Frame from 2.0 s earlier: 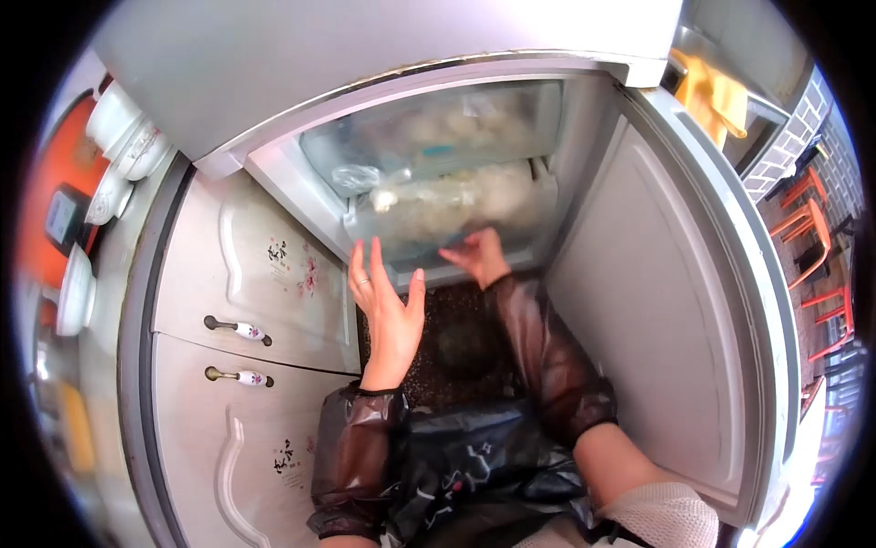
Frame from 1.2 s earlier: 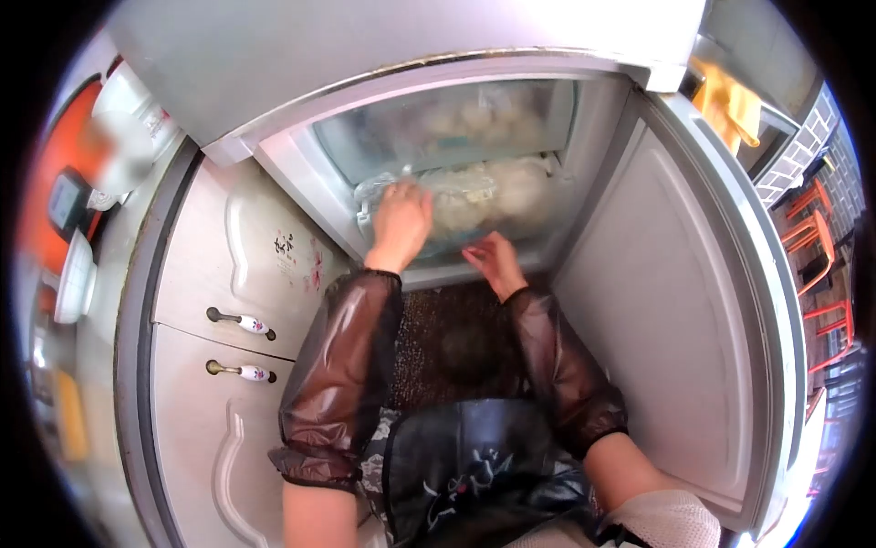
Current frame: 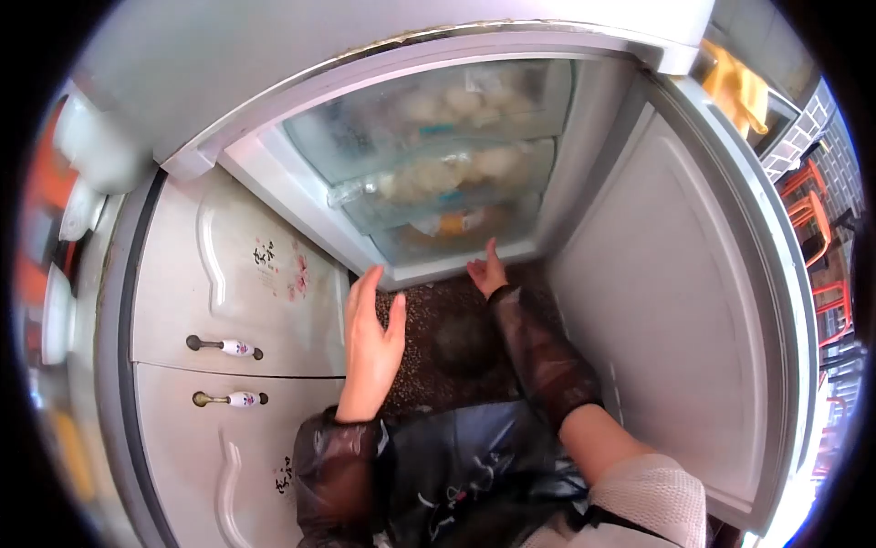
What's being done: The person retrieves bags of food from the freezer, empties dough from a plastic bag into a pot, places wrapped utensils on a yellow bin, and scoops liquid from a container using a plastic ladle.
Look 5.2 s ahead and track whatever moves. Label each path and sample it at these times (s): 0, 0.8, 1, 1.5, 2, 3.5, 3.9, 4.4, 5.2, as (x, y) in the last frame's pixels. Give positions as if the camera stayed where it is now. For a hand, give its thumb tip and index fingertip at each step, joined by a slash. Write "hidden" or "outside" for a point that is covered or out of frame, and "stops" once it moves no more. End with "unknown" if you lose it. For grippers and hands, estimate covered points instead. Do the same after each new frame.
translucent freezer drawer of pale bagged food: (449, 189) (449, 189) (449, 189) (449, 189) (449, 189) (461, 235) (471, 241) (494, 239) (457, 251)
translucent freezer drawer of yellow bagged food: (452, 236) (468, 270) (469, 264) (453, 265) (468, 259) hidden hidden hidden hidden
round bag of white food: (495, 162) (495, 162) (495, 162) (495, 162) (495, 162) (495, 162) (495, 162) (533, 205) (577, 176)
flat bag of orange-yellow food: (452, 222) (461, 239) (466, 238) (471, 244) (465, 233) hidden hidden hidden hidden
left hand: (399, 299)/(381, 270) (447, 268)/(425, 241) (450, 253)/(439, 242) (496, 236)/(487, 223) (497, 242)/(490, 227) (415, 306)/(394, 282) (477, 277)/(462, 243) (522, 190)/(505, 187) (520, 144)/(506, 127)
right hand: (493, 235)/(479, 247) (509, 291)/(487, 284) (508, 293)/(483, 286) (503, 294)/(477, 296) (504, 287)/(481, 293) (495, 244)/(468, 247) (499, 280)/(475, 277) (497, 280)/(478, 286) (499, 294)/(488, 296)

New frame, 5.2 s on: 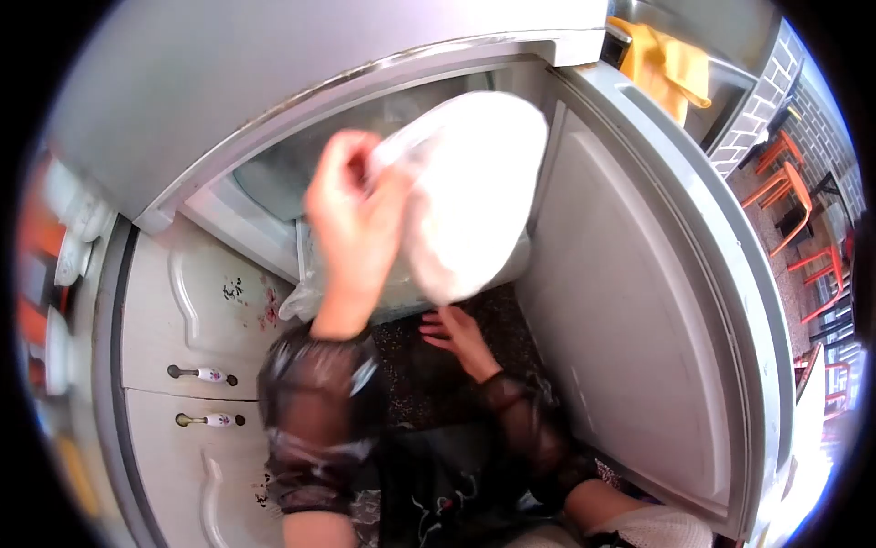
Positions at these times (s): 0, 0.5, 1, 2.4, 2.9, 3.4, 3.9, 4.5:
translucent freezer drawer of pale bagged food: (397, 281) (397, 281) (397, 281) (397, 281) (397, 281) (397, 281) (411, 259) (382, 216)
round bag of white food: (472, 192) (415, 364) (400, 354) (394, 285) (469, 212) (454, 202) (459, 208) hidden
round bag of yellow food: hidden (456, 244) (453, 232) (518, 293) (513, 370) (513, 361) (470, 319) (433, 250)
left hand: (398, 175)/(382, 162) (387, 368)/(376, 363) (380, 359)/(369, 352) (352, 259)/(342, 251) (456, 168)/(453, 164) (473, 184)/(473, 174) (362, 322)/(364, 315) (358, 267)/(366, 272)
right hand: (445, 310)/(437, 312) (460, 224)/(456, 206) (455, 252)/(450, 218) (541, 279)/(553, 261) (538, 347)/(533, 335) (536, 338)/(529, 327) (486, 295)/(487, 285) (445, 216)/(448, 212)

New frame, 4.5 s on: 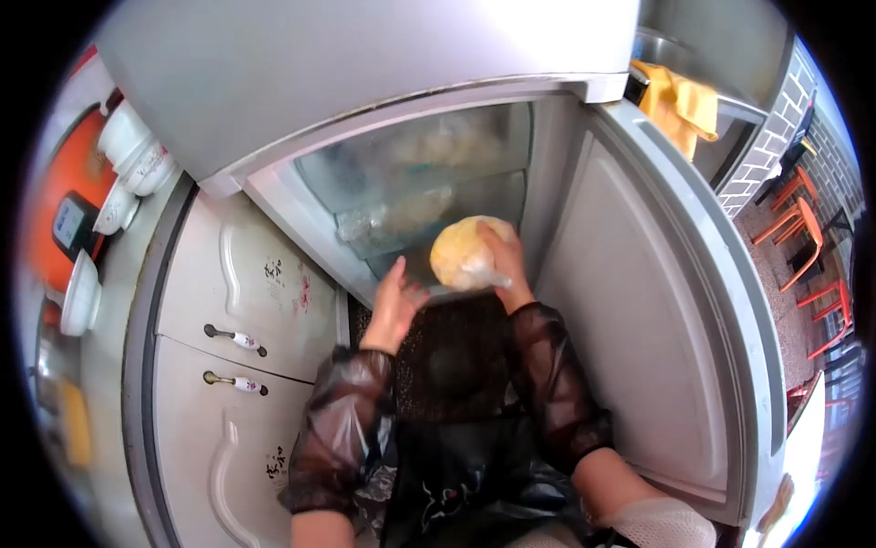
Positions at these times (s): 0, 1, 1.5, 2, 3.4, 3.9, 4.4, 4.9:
grey freezer door: (664, 308) (632, 331) (405, 223) (384, 264) hidden hidden hidden hidden
round bag of yellow food: (469, 252) (435, 476) (128, 501) (144, 524) hidden (127, 538) (132, 543) hidden
left hand: (401, 259)/(404, 267) (352, 480)/(373, 448) unknown
right hand: (483, 222)/(485, 220) (763, 358)/(732, 377) (263, 207)/(274, 210) (286, 246)/(294, 243) unknown

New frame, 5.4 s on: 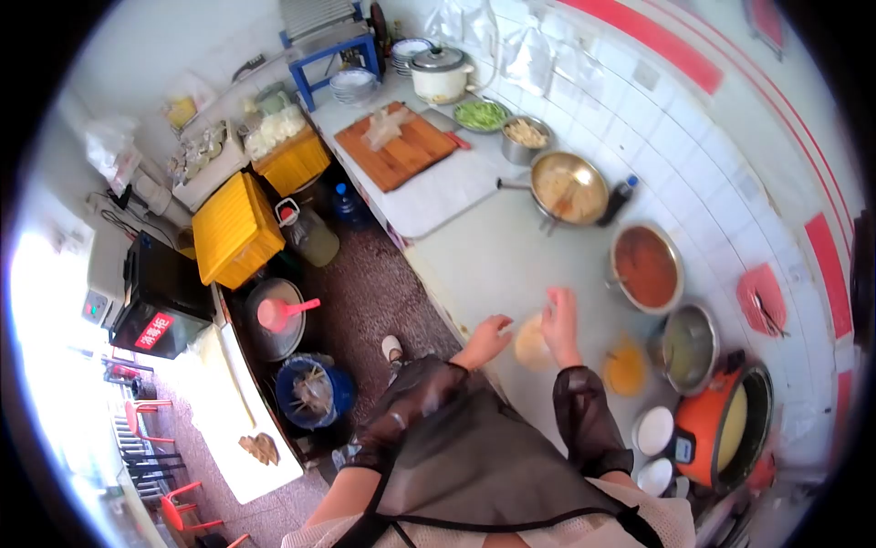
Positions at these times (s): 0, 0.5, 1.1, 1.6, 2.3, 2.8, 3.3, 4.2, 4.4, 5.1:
metal pot lid with black knob: (438, 59) (438, 59) (435, 58) (430, 134) (446, 173) hidden hidden hidden hidden hidden
dark inner cooker pot: hidden hidden hidden (430, 51) (401, 75) (363, 95) hidden hidden hidden hidden
clear disposable plastic glove: (386, 127) (386, 127) (385, 122) (392, 101) (379, 107) (370, 112) stops
pack of wrapped chopsticks: hidden hidden hidden hidden hidden (178, 127) (166, 131) (189, 133) (217, 120) (253, 126)
left hand: (506, 332)/(507, 320) (349, 217)/(352, 214) (378, 131)/(384, 127) (403, 63)/(403, 66) (370, 74)/(372, 73) (320, 118)/(322, 122) (175, 156)/(167, 155) (199, 141)/(198, 147) (209, 134)/(204, 135) (183, 167)/(174, 175)
right hand: (547, 307)/(547, 294) (390, 175)/(392, 171) (427, 48)/(436, 43) (424, 113)/(435, 109) (445, 139)/(455, 131) (350, 67)/(352, 65) (257, 123)/(255, 122) (217, 130)/(218, 130) (220, 130)/(224, 130) (253, 126)/(253, 115)

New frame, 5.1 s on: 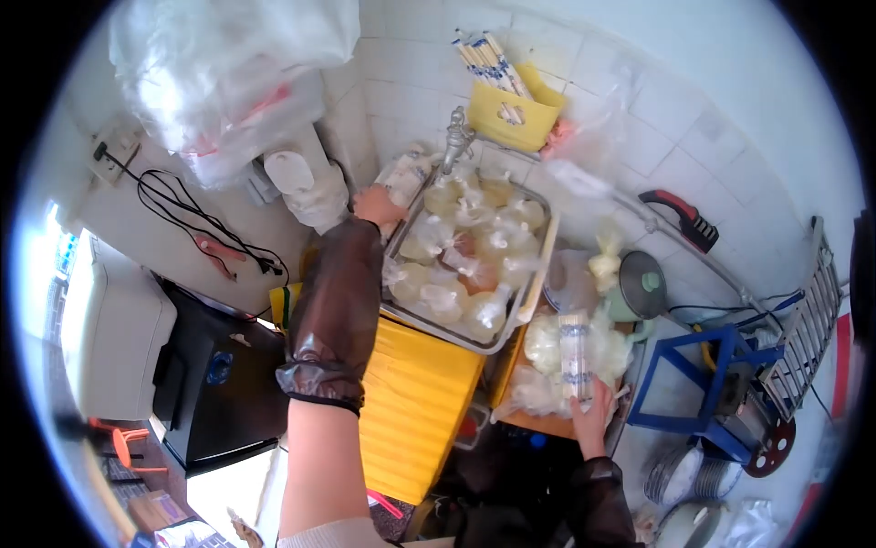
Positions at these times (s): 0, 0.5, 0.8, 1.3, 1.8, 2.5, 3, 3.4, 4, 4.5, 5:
pack of wrapped chopsticks: (402, 181) (348, 345) (385, 394) (387, 394) (388, 401) (393, 418) stops
knotted clear bag of pale yellow meal: hidden (399, 188) (399, 188) (391, 195) (385, 258) outside outside outside outside outside outside
left hand: (403, 214)/(377, 190) (352, 382)/(332, 361) (392, 437)/(366, 416) (399, 438)/(364, 416) (387, 436)/(360, 413) outside outside outside outside outside outside
right hand: (576, 400)/(599, 377) (566, 416)/(579, 394) (412, 233)/(405, 212) (392, 164)/(397, 158) (401, 207)/(406, 212) outside outside outside outside outside outside

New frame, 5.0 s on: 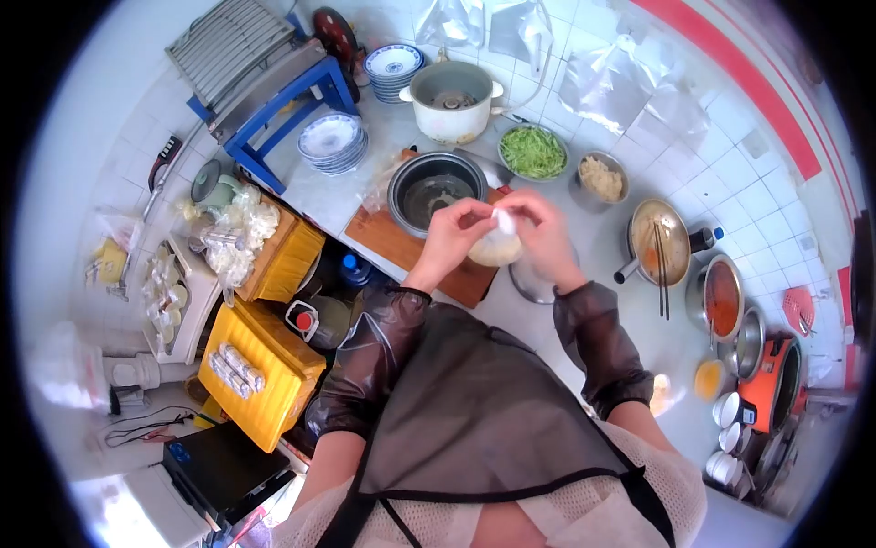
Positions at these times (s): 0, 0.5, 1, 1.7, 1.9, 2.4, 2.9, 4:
knotted clear bag of pale yellow meal: (495, 242) (483, 247) (479, 214) (507, 265) (507, 260) (482, 237) (487, 224) (489, 223)
left hand: (491, 223)/(491, 214) (478, 175)/(455, 161) (497, 245)/(484, 192) (487, 232)/(513, 236) (482, 227)/(515, 236) (453, 217)/(484, 210) (462, 204)/(491, 197) (485, 205)/(507, 199)
right hand: (509, 215)/(506, 205) (497, 223)/(506, 213) (471, 156)/(463, 166) (443, 173)/(458, 175) (437, 187)/(458, 183) (454, 199)/(466, 195) (459, 183)/(457, 171) (446, 177)/(446, 175)

